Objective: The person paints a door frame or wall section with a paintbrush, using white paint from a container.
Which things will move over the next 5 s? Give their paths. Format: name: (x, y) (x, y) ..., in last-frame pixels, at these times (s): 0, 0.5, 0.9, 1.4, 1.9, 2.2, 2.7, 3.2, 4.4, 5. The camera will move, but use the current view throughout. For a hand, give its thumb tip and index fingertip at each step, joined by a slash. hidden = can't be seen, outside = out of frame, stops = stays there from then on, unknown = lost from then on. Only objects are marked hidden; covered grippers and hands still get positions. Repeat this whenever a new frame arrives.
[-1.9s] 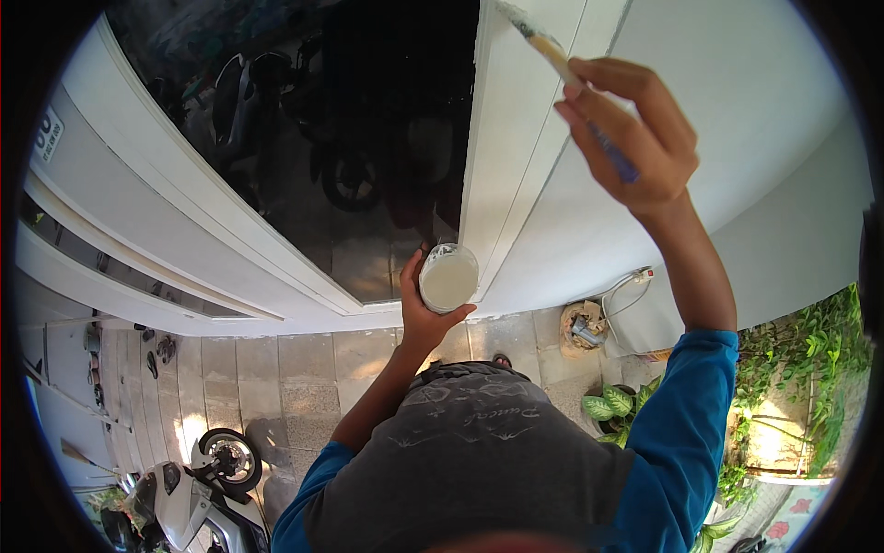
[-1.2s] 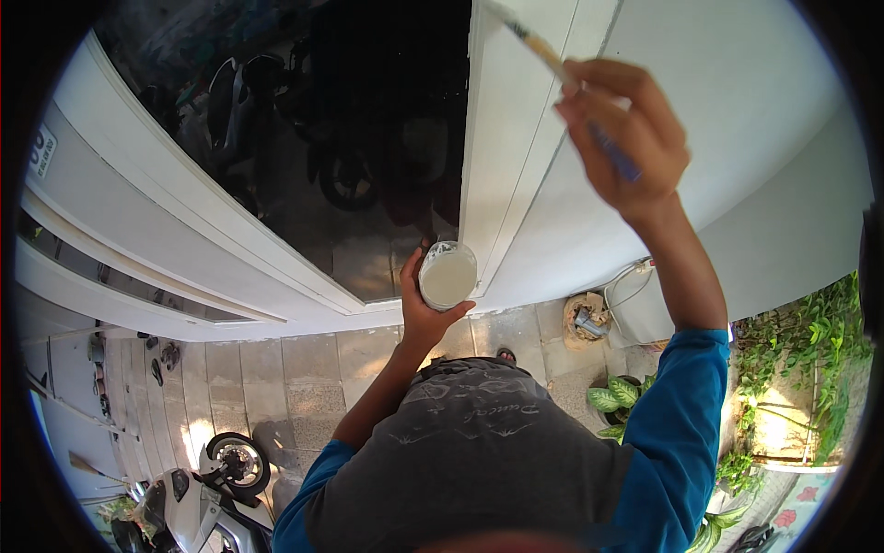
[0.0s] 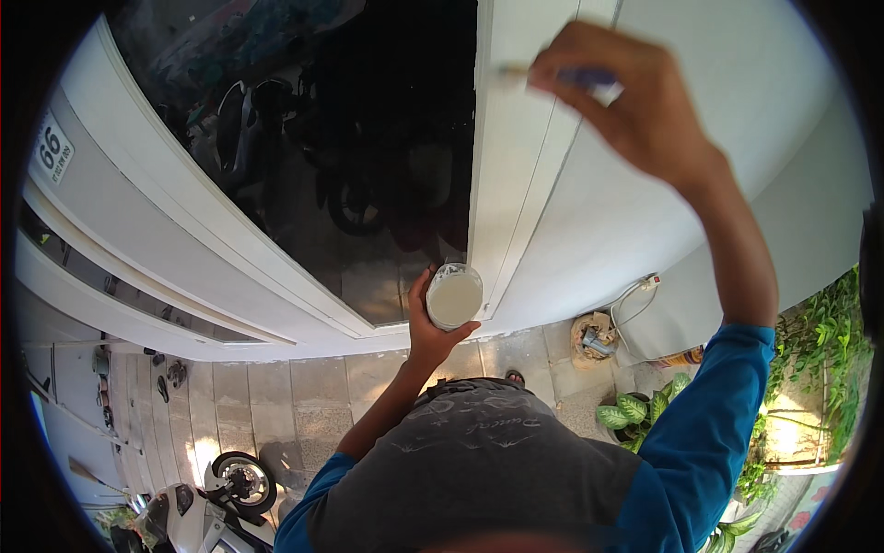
paintbrush with purple-tipped wooden handle: (544, 76) (521, 211) (532, 170) (546, 106) (513, 218) (543, 126) (515, 219) hidden (518, 220) (516, 223)
right hand: (545, 98)/(544, 81) (529, 235)/(529, 228) outside (543, 124)/(544, 110) (523, 243)/(517, 239) (539, 149)/(541, 136) (523, 249)/(518, 242) outside (525, 243)/(523, 234) (524, 250)/(522, 244)

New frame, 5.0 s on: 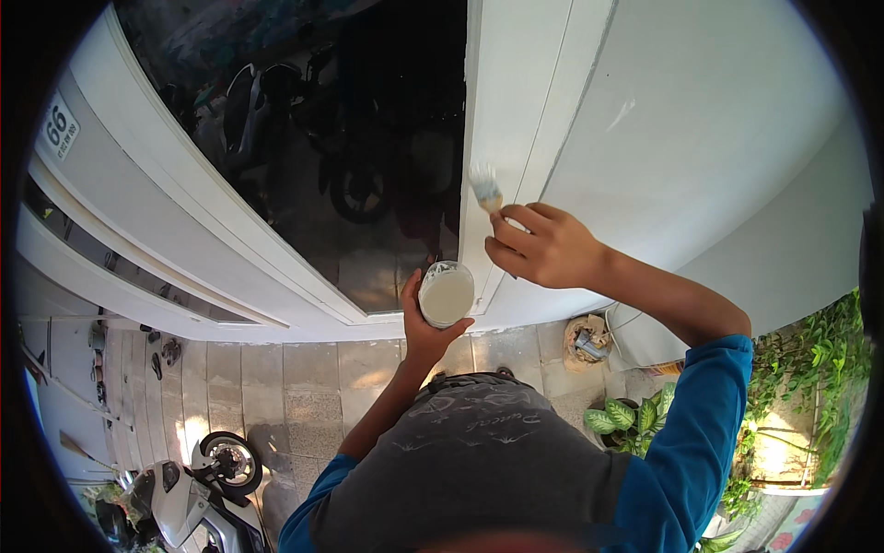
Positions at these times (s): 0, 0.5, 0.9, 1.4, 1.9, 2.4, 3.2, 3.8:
clear plastic cup of white paint: (446, 293) (444, 294) (444, 298) (449, 293) (446, 294) (448, 294) (445, 300) (427, 320)
paintbrush with purple-tipped wooden handle: (496, 217) (531, 30) (496, 170) (498, 226) (526, 83) (571, 53) (631, 31) (518, 255)
left hand: (470, 321)/(418, 273) (469, 322)/(416, 271) (468, 324)/(416, 276) (473, 321)/(419, 273) (473, 320)/(417, 275) (473, 321)/(420, 272) (469, 329)/(418, 278) (461, 340)/(397, 305)
right hand: (503, 244)/(500, 238) (526, 92)/(523, 77) (496, 185)/(499, 175) (503, 255)/(499, 247) (522, 141)/(526, 130) (522, 43)/(540, 32) (558, 14)/(566, 5) (520, 258)/(522, 253)

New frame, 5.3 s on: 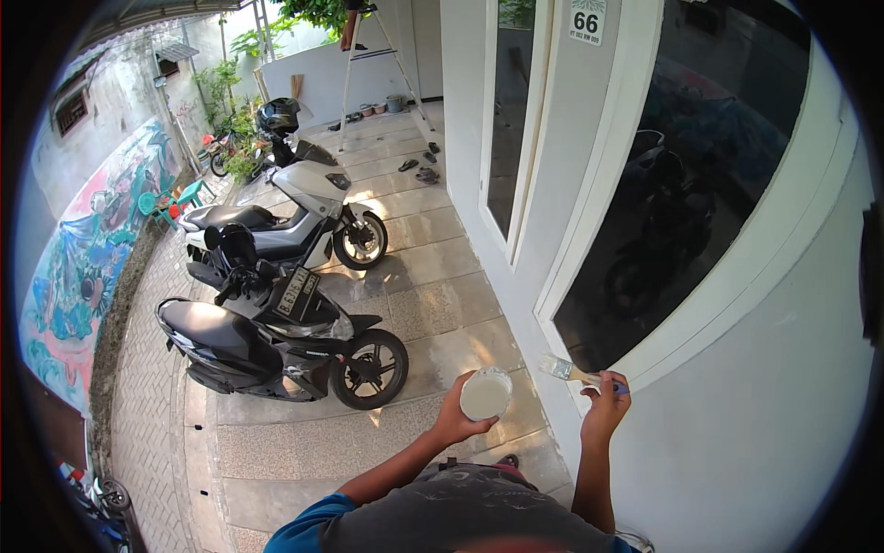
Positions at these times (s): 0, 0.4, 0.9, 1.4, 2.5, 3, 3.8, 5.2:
clear plastic cup of white paint: (486, 394) (444, 418) (451, 419) (487, 430) (531, 427) (533, 429) (535, 418) (529, 419)
paintbrush with purple-tipped wooden handle: (586, 377) (544, 394) (575, 384) (595, 410) (569, 445) (552, 429) (580, 411) (559, 428)
left hand: (495, 421)/(477, 373) (453, 445)/(435, 398) (464, 443)/(440, 398) (502, 454)/(476, 409) (545, 453)/(511, 398) (551, 447)/(517, 392) stops
right hand: (608, 373)/(602, 374) (572, 394)/(567, 393) (600, 385)/(598, 380) (629, 401)/(629, 389) (576, 445)/(579, 426) (550, 437)/(553, 419) (587, 408)/(593, 389) (557, 434)/(562, 417)

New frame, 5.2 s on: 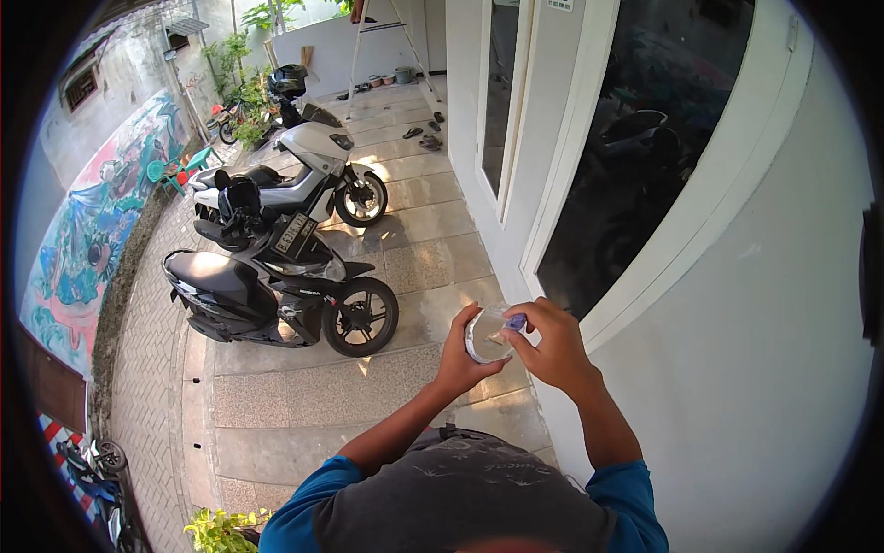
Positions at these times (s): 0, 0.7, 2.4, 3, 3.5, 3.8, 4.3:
clear plastic cup of white paint: (488, 336) (494, 336) (500, 339) (492, 345) (495, 343) (499, 343) (527, 334)
paintbrush with purple-tipped wooden handle: (506, 330) (549, 319) (541, 326) (513, 343) (519, 338) (528, 335) (565, 330)
left hand: (505, 362)/(473, 305) (510, 360)/(475, 303) (512, 368)/(480, 307) (509, 370)/(477, 313) (511, 369)/(480, 310) (514, 368)/(486, 310) (532, 361)/(516, 302)
right hand: (505, 337)/(509, 319) (566, 310)/(574, 303) (557, 319)/(562, 312) (518, 341)/(522, 330) (520, 338)/(526, 327) (531, 333)/(537, 325) (573, 324)/(580, 321)

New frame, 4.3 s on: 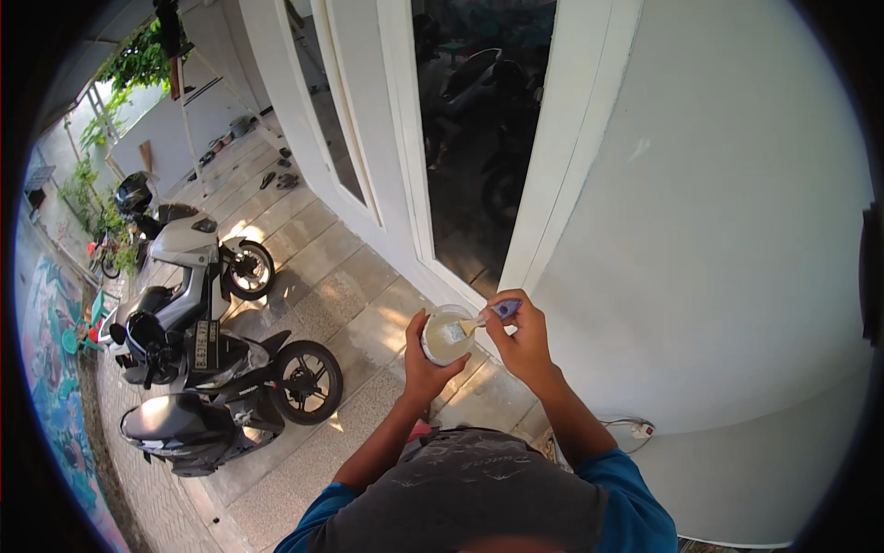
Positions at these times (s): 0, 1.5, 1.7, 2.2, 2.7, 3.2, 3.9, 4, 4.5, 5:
clear plastic cup of white paint: (447, 336) (487, 278) (491, 276) (501, 273) stops
paintbrush with purple-tipped wooden handle: (478, 322) (630, 201) (657, 115) (616, 118) (635, 54) (607, 126) (616, 107) (631, 82) (594, 169) (558, 231)
left hand: (467, 358)/(420, 312) (494, 305)/(477, 249) unknown
right hand: (483, 313)/(488, 306) (651, 201)/(653, 195) (664, 124)/(669, 114) (619, 147)/(614, 135) (632, 72)/(627, 61) (603, 137)/(604, 130) (616, 124)/(613, 114) (629, 108)/(620, 97) (593, 176)/(592, 167) (559, 240)/(557, 233)

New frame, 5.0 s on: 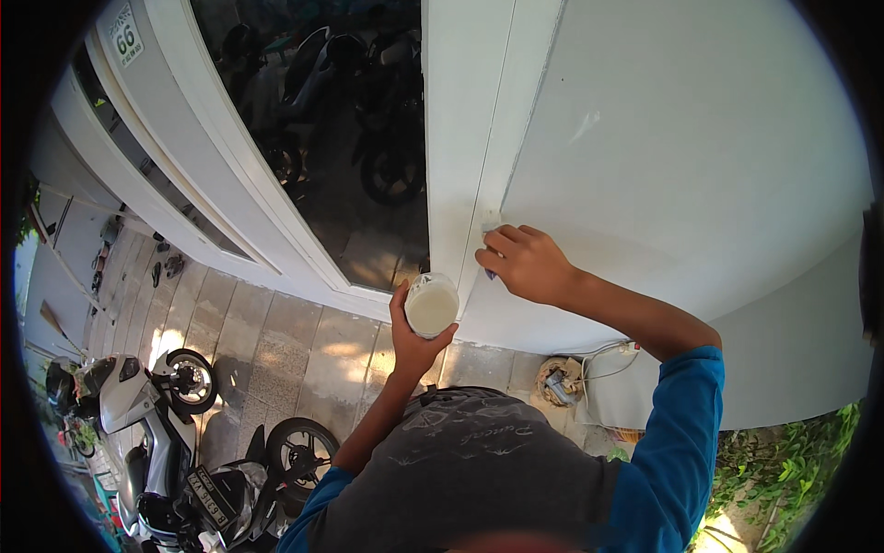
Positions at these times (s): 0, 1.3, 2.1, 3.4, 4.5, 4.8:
clear plastic cup of white paint: (431, 306) hidden (435, 313) (445, 336) (399, 411) (373, 456)
paintbrush with purple-tipped wooden handle: (492, 246) (486, 250) (508, 207) (508, 231) (375, 377) (340, 437)
right hand: (496, 255)/(492, 250) (491, 253)/(487, 247) (514, 222)/(505, 215) (506, 253)/(501, 244) (399, 376)/(397, 368) (372, 419)/(365, 416)

